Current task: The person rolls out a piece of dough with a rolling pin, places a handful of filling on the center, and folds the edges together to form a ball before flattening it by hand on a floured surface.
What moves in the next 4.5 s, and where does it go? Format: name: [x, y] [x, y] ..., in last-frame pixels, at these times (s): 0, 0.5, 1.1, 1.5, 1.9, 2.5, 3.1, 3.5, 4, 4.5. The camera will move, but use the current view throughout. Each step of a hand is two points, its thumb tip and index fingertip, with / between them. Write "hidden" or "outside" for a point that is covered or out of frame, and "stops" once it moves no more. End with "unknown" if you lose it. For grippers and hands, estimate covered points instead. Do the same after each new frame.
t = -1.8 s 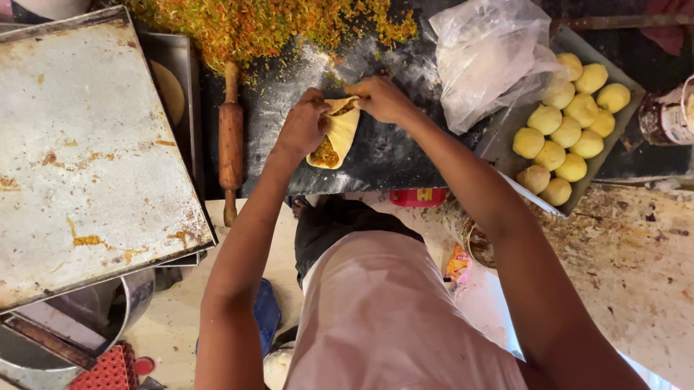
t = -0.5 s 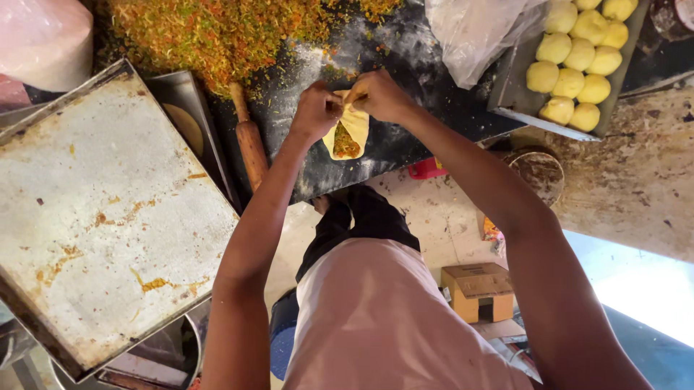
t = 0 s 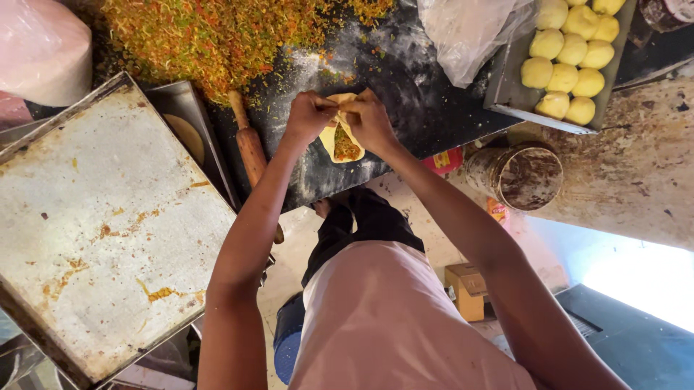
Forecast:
stuffed yellow dough round: [343, 130] [339, 128] [333, 143] [334, 140] [340, 140] [335, 139] stops
left hand: [334, 110]/[337, 107] [326, 113]/[337, 75] [333, 156]/[316, 133] [330, 150]/[320, 126] [334, 153]/[322, 127] [337, 145]/[337, 122] [337, 147]/[342, 121] [338, 149]/[345, 129] [337, 146]/[342, 123] [336, 141]/[329, 113]
right hand: [344, 116]/[340, 109] [335, 111]/[338, 105] [328, 126]/[328, 122] [346, 136]/[344, 125] [352, 85]/[338, 70] [365, 144]/[342, 135] [355, 142]/[348, 134] [368, 142]/[366, 131] [347, 143]/[346, 133] [341, 140]/[338, 132]

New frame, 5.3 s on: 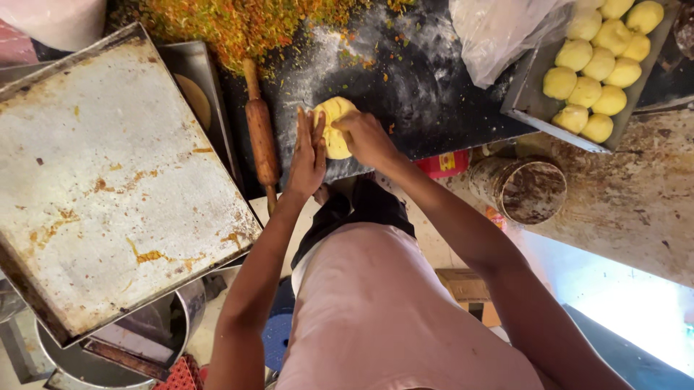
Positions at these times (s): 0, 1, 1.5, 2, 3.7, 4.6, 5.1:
stuffed yellow dough round: [336, 128] [341, 127] [303, 136] [281, 175] [336, 173] [303, 165] [297, 130]
translucent plastic flour bag: [505, 27] [505, 27] [505, 27] [505, 27] outside [527, 5] [521, 16]
left hand: [321, 141]/[295, 110] [326, 142]/[311, 105] [277, 135]/[297, 122] [244, 180]/[264, 159] [299, 176]/[317, 156] [269, 170]/[286, 148] [265, 129]/[283, 108]
right hand: [341, 134]/[334, 123] [349, 107]/[342, 92] [336, 136]/[338, 115] outside outside [515, 52]/[514, 45] [405, 113]/[404, 100]

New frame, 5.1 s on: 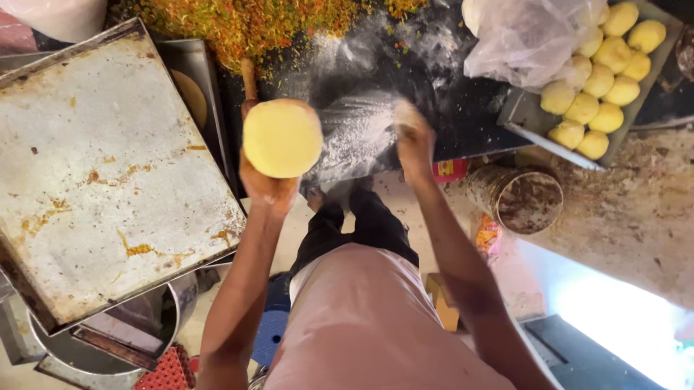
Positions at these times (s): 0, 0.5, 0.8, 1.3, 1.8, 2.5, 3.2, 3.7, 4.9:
stuffed yellow dough round: [282, 139] [345, 142] [347, 141] [339, 126] [335, 129] [334, 132] [331, 132] [332, 127] [335, 127]
left hand: [251, 136]/[269, 115] [285, 138]/[295, 121] [293, 142]/[297, 123] [273, 127]/[298, 113] [285, 154]/[299, 131] [266, 163]/[295, 138] [255, 129]/[291, 110] [289, 170]/[296, 146] [272, 144]/[288, 114]
right hand: [393, 124]/[392, 111] [372, 133]/[372, 104] [320, 115]/[328, 74] [356, 95]/[367, 59] [354, 113]/[342, 85] [297, 110]/[301, 73] [314, 86]/[320, 42] [326, 95]/[320, 70] [352, 100]/[352, 72]

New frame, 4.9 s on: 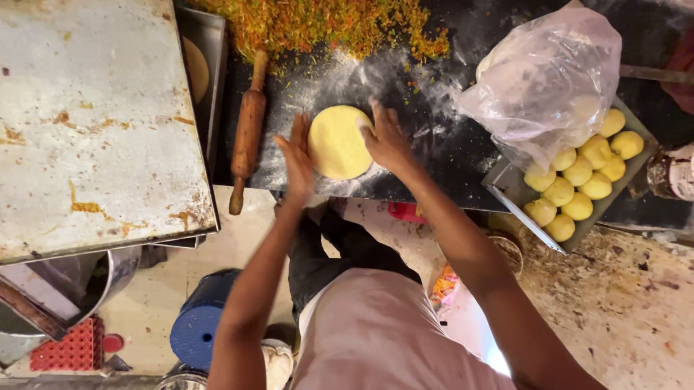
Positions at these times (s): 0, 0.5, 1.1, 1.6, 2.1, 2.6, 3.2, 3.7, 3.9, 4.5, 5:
stuffed yellow dough round: [342, 142] [343, 142] [338, 137] [343, 131] [339, 126] [342, 135] [341, 129] [343, 130] [341, 133] stops
left hand: [276, 141]/[298, 116] [274, 162]/[295, 137] [264, 123]/[299, 109] [269, 138]/[302, 123] [339, 189]/[322, 150] [279, 136]/[304, 130] [306, 168]/[303, 149] [335, 180]/[330, 155] [332, 180]/[326, 155] [300, 165]/[283, 139] [297, 168]/[282, 141]
right hand: [364, 121]/[372, 95] [312, 107]/[331, 66] [365, 117]/[378, 80] [317, 78]/[337, 37] [289, 104]/[297, 64] [358, 106]/[366, 87] [313, 116]/[321, 73] [322, 74]/[336, 34] [332, 89]/[349, 52] [289, 100]/[297, 61] [326, 83]/[345, 44]

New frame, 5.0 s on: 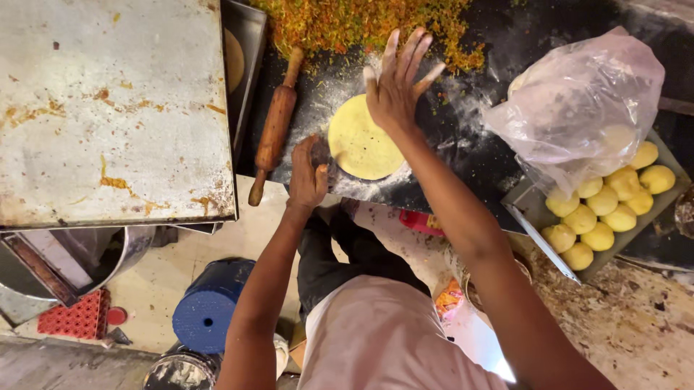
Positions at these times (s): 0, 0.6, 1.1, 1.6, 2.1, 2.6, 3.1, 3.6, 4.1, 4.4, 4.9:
stuffed yellow dough round: [369, 136] [369, 141] [368, 133] [363, 132] [345, 155] [268, 195] [162, 160] [171, 167] [167, 191] stops
small yellow dough piece: [562, 202] [562, 202] [562, 202] [562, 202] [562, 202] [562, 202] [562, 202] [562, 202] [562, 202] [577, 214] [378, 167]
wooden rolling pin: [275, 128] [275, 128] [275, 128] [275, 128] [275, 128] [275, 128] [275, 128] [275, 128] [264, 147] [280, 139] [301, 141]
left hand: [323, 163]/[310, 135] [317, 180]/[305, 155] [318, 211]/[309, 189] [311, 206]/[307, 196] [313, 182]/[296, 177] [249, 231]/[239, 211] [85, 219]/[43, 212] [193, 199]/[171, 170] [310, 170]/[277, 137] [304, 159]/[292, 132] [318, 161]/[318, 133]
right hand: [361, 82]/[385, 45] [321, 106]/[328, 70] [348, 106]/[355, 74] [367, 74]/[386, 44] [362, 144]/[356, 125] [278, 173]/[254, 150] [153, 130]/[118, 96] [264, 145]/[257, 126] [543, 217]/[557, 203] [567, 221]/[588, 213] [396, 194]/[384, 176]

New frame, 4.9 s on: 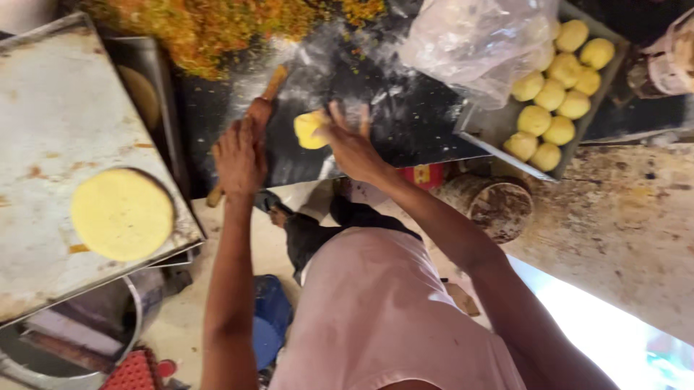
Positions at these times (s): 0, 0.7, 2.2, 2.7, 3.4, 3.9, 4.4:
small yellow dough piece: [312, 129] [310, 131] [321, 128] [313, 126] [287, 123] [317, 127] [317, 127]
wooden rolling pin: [246, 136] [253, 148] [315, 151] [241, 124] [243, 127] [310, 147] [306, 117]
left hand: [260, 146]/[247, 120] [261, 155]/[244, 127] [314, 166]/[290, 147] [246, 141]/[219, 135] [251, 140]/[221, 135] [296, 154]/[284, 132] [296, 97]/[269, 79]
right hand: [340, 148]/[320, 135] [315, 141]/[307, 121] [359, 131]/[358, 124] [315, 109]/[321, 99] [302, 115]/[302, 110] [345, 108]/[345, 102] [346, 70]/[347, 66]

